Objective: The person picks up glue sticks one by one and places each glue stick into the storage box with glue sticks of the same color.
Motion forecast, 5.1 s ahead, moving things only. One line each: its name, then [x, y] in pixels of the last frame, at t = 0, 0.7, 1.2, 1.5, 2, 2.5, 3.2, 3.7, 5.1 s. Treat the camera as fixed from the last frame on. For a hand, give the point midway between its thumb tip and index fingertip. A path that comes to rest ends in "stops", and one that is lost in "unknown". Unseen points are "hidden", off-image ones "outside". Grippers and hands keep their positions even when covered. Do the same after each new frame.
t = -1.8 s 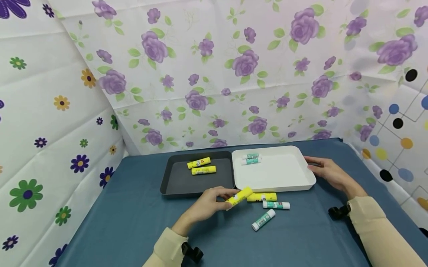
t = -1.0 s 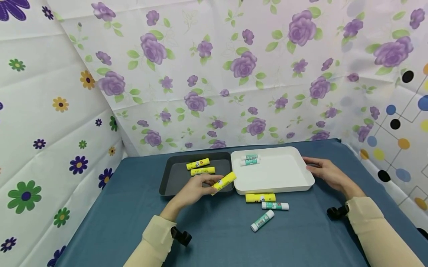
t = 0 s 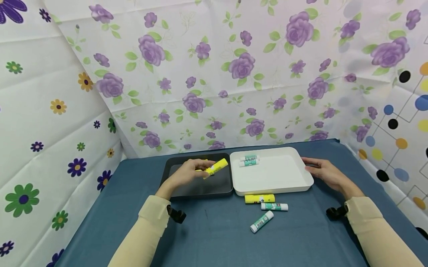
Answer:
yellow glue stick: [215, 168] [215, 158] [215, 158] [215, 158] [218, 159] [219, 161] stops
left hand: [211, 167] [210, 158] [210, 156] [211, 157] [213, 158] [213, 160] stops

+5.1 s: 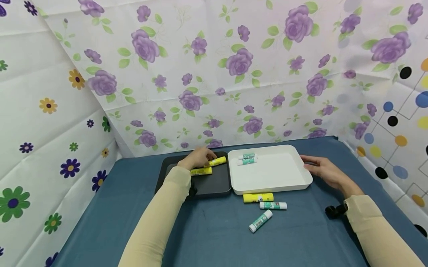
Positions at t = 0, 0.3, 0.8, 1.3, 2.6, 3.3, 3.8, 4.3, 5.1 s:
green and white glue stick: [261, 220] [261, 220] [261, 220] [261, 220] [261, 220] [261, 220] [261, 219] [260, 219] [258, 210]
left hand: [211, 161] [210, 160] [214, 156] [220, 161] [246, 199] [255, 213] [258, 219] [256, 218] [253, 209]

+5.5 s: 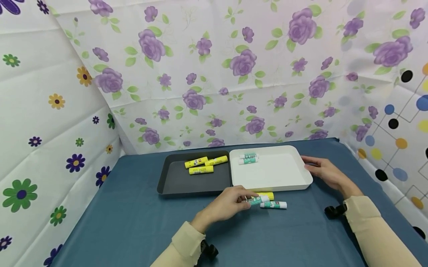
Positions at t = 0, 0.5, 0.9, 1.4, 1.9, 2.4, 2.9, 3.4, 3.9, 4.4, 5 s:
green and white glue stick: [256, 200] [251, 188] [253, 173] [254, 163] [258, 156] [256, 154] [255, 157] [254, 160] [254, 163] stops
left hand: [252, 198] [247, 186] [248, 172] [250, 161] [253, 156] [251, 154] [250, 156] [250, 159] [250, 162] stops

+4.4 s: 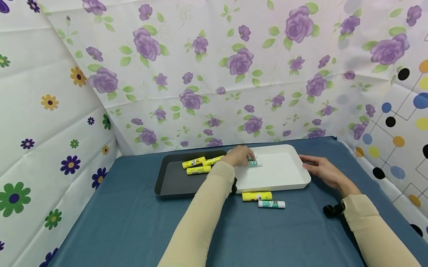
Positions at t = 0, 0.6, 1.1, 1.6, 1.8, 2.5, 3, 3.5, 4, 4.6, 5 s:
left hand: [248, 162] [247, 162] [246, 159] [246, 156] [246, 156] [248, 158] [251, 161] [254, 169] [254, 178] [259, 188] [262, 195]

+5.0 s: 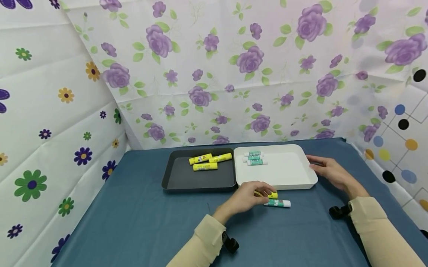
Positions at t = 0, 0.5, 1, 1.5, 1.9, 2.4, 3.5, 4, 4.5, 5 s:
green and white glue stick: [278, 203] [278, 203] [278, 204] [278, 208] [278, 210] [279, 212] [279, 210] [278, 208] [277, 203] [273, 176]
left hand: [268, 194] [270, 197] [270, 200] [271, 204] [272, 205] [272, 209] [273, 207] [272, 205] [271, 200] [266, 175]

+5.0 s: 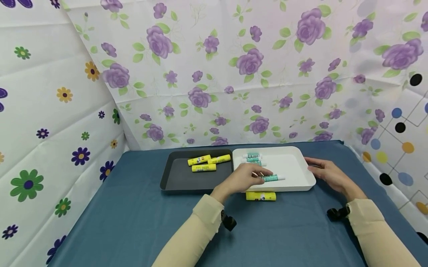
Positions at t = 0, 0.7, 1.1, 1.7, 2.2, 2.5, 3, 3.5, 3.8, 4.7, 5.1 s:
green and white glue stick: [272, 178] [264, 160] [262, 158] [257, 162] [256, 166] stops
left hand: [265, 176] [257, 159] [256, 157] [252, 160] [251, 164] [251, 165] [249, 165] [251, 162] [254, 160] [252, 164] [252, 171]

